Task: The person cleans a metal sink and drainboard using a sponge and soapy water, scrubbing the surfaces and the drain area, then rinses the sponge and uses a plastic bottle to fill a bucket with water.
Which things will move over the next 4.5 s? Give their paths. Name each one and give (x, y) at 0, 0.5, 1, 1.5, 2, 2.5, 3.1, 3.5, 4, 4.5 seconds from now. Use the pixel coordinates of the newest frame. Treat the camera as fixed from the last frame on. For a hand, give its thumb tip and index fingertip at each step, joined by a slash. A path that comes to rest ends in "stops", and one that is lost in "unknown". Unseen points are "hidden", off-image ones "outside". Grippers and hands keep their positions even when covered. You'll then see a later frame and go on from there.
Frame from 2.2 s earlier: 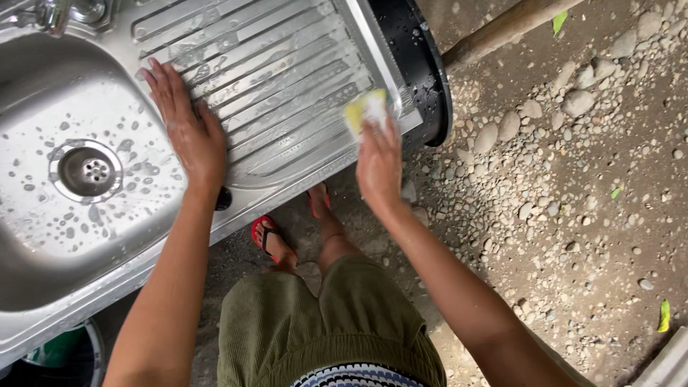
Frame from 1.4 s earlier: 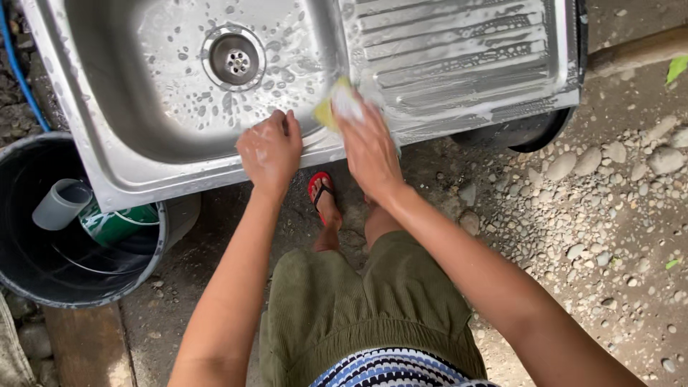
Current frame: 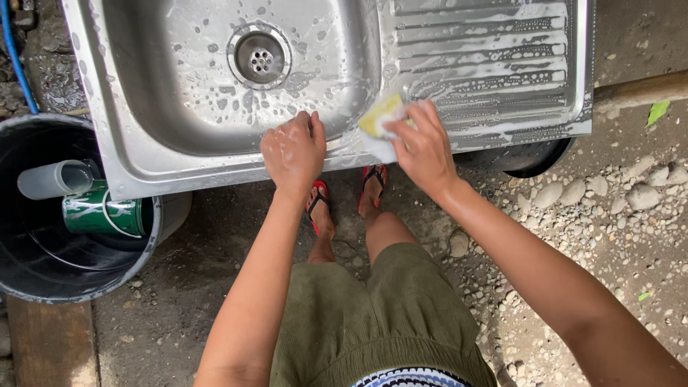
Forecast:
yellow and green sponge: (382, 120) (405, 134) (466, 95) (466, 96) (466, 96) (467, 95) (469, 97) (412, 103) (416, 114) (437, 108)
left hand: (314, 114)/(308, 133) (314, 115)/(308, 135) (401, 140)/(409, 108) (390, 136)/(421, 99) (376, 122)/(420, 111) (389, 133)/(428, 124) (355, 90)/(359, 77) (325, 105)/(329, 88) (331, 111)/(334, 101) (332, 113)/(323, 76)
right hand: (396, 142)/(390, 132) (416, 147)/(409, 136) (464, 106)/(474, 95) (458, 108)/(471, 96) (457, 107)/(469, 96) (459, 107)/(470, 95) (461, 108)/(472, 96) (411, 123)/(409, 109) (421, 130)/(412, 121) (437, 130)/(432, 117)

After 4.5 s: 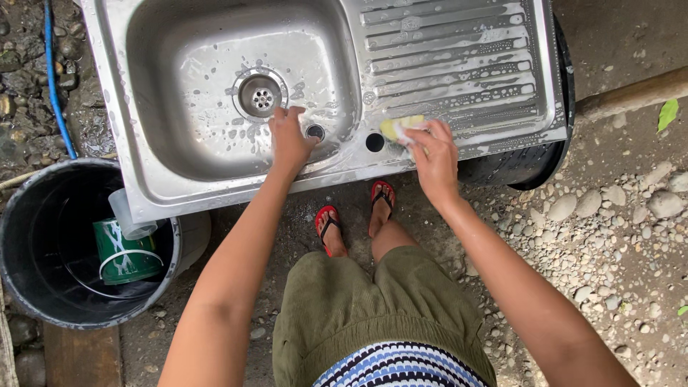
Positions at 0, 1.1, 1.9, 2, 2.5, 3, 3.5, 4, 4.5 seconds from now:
yellow and green sponge: (403, 129) (393, 136) (395, 176) (397, 172) (387, 122) (353, 71) (313, 62) (288, 61) (266, 49)
small round black and chrome sink hole cap: (315, 133) (341, 144) (353, 176) (354, 177) (333, 124) (312, 73) (267, 38) (239, 33) (216, 39)
left hand: (315, 141)/(305, 110) (350, 149)/(351, 134) (359, 175)/(357, 156) (359, 173)/(357, 155) (341, 129)/(345, 111) (316, 78)/(315, 56) (276, 48)/(272, 28) (249, 41)/(245, 22) (233, 51)/(229, 33)
right hand: (407, 149)/(400, 137) (384, 163)/(386, 131) (391, 175)/(389, 158) (393, 176)/(395, 160) (385, 129)/(389, 113) (357, 74)/(357, 56) (308, 53)/(311, 35) (281, 49)/(282, 25) (265, 57)/(265, 40)

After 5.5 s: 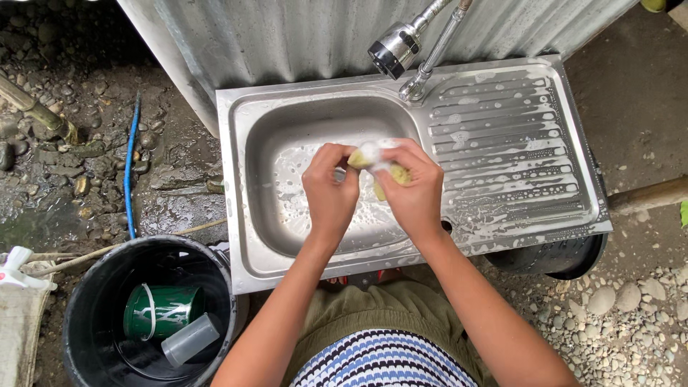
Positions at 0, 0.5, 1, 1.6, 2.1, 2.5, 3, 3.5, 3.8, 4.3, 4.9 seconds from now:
yellow and green sponge: (377, 164) (389, 165) (376, 167) (375, 173) (411, 185) (369, 177) (372, 178) (428, 192) (480, 230) (431, 220) (436, 215)
small round black and chrome sink hole cap: (355, 150) (361, 149) (353, 152) (355, 156) (354, 172) (364, 178) (374, 184) (382, 189) (328, 194) (388, 201) (416, 207)
left hand: (352, 159)/(352, 151) (362, 156)/(364, 149) (360, 160)/(362, 146) (353, 161)/(361, 157) (344, 159)/(366, 150) (350, 155)/(376, 141) (347, 155)/(372, 143) (371, 173)/(391, 165) (343, 198)/(346, 185) (390, 206)/(392, 194) (415, 223)/(425, 197)
right hand: (378, 170)/(380, 156) (384, 162)/(386, 150) (378, 168)/(380, 156) (379, 181)/(382, 168) (401, 181)/(406, 166) (370, 186)/(368, 169) (373, 181)/(367, 164) (440, 178)/(432, 172) (480, 223)/(481, 216) (430, 229)/(424, 223) (434, 230)/(434, 220)

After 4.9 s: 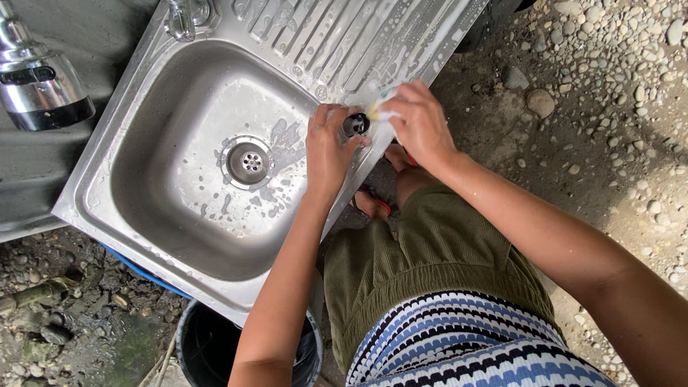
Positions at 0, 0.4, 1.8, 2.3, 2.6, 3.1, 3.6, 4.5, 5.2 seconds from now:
yellow and green sponge: (382, 108) (381, 108) (397, 78) (398, 86) (402, 86) (438, 64) outside outside outside
small round black and chrome sink hole cap: (356, 125) (353, 126) (372, 117) (424, 79) stops
left hand: (370, 142)/(355, 108) (365, 143)/(355, 109) (376, 124)/(370, 81) (337, 18)/outside (272, 16)/outside (362, 72)/(330, 40) (322, 81)/(285, 92) (338, 67)/(298, 69) (323, 29)/(279, 35)
right hand: (393, 123)/(384, 115) (394, 116)/(381, 107) (401, 81)/(399, 68) (403, 88)/(400, 71) (404, 86)/(399, 70) (440, 66)/(436, 44) (428, 23)/outside outside outside

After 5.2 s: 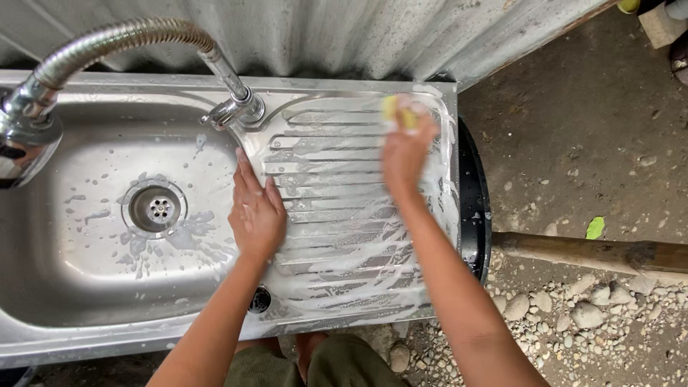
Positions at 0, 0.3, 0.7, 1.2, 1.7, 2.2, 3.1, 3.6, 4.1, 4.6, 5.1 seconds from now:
yellow and green sponge: (402, 113) (357, 95) (397, 106) (451, 107) (426, 119) (296, 95) (267, 68) (298, 94) (283, 162) (273, 196) (271, 165)
left hand: (270, 179)/(235, 149) (273, 182)/(238, 149) (276, 182)/(240, 148) (276, 182)/(240, 151) (279, 184)/(242, 150) (289, 181)/(251, 148) (283, 172)/(242, 142) (257, 181)/(240, 150) (199, 228)/(223, 196) (195, 224)/(217, 203) (197, 228)/(221, 195)
right hand: (389, 134)/(401, 95) (376, 127)/(371, 97) (381, 131)/(398, 107) (412, 127)/(429, 106) (417, 140)/(435, 107) (298, 126)/(294, 87) (285, 109)/(263, 79) (309, 133)/(296, 108) (299, 184)/(283, 158) (280, 220)/(267, 184) (274, 201)/(266, 167)

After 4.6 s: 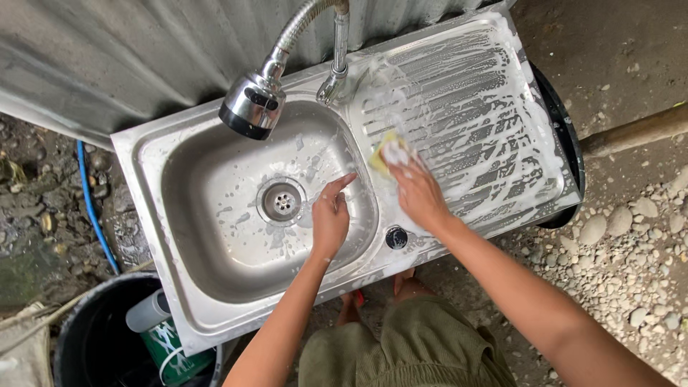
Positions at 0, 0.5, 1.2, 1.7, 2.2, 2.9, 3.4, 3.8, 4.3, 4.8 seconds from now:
yellow and green sponge: (389, 154) (375, 131) (373, 218) (313, 301) (269, 309) (125, 345) (127, 351) (87, 293) (86, 257) (30, 203)
left hand: (339, 197)/(351, 174) (338, 203)/(346, 170) (340, 238)/(351, 211) (234, 333)/(216, 311) outside (108, 350)/(112, 328) (97, 357)/(111, 332) (112, 354)/(130, 339) (113, 373)/(115, 357) (51, 268)/(43, 255)
right hand: (400, 171)/(382, 145) (387, 160)/(372, 135) (397, 235)/(376, 220) (345, 309)/(314, 303) (292, 324)/(253, 319) (168, 346)/(116, 360) (169, 357)/(116, 367) (132, 311)/(84, 316) (125, 278)/(87, 267) (73, 220)/(19, 209)

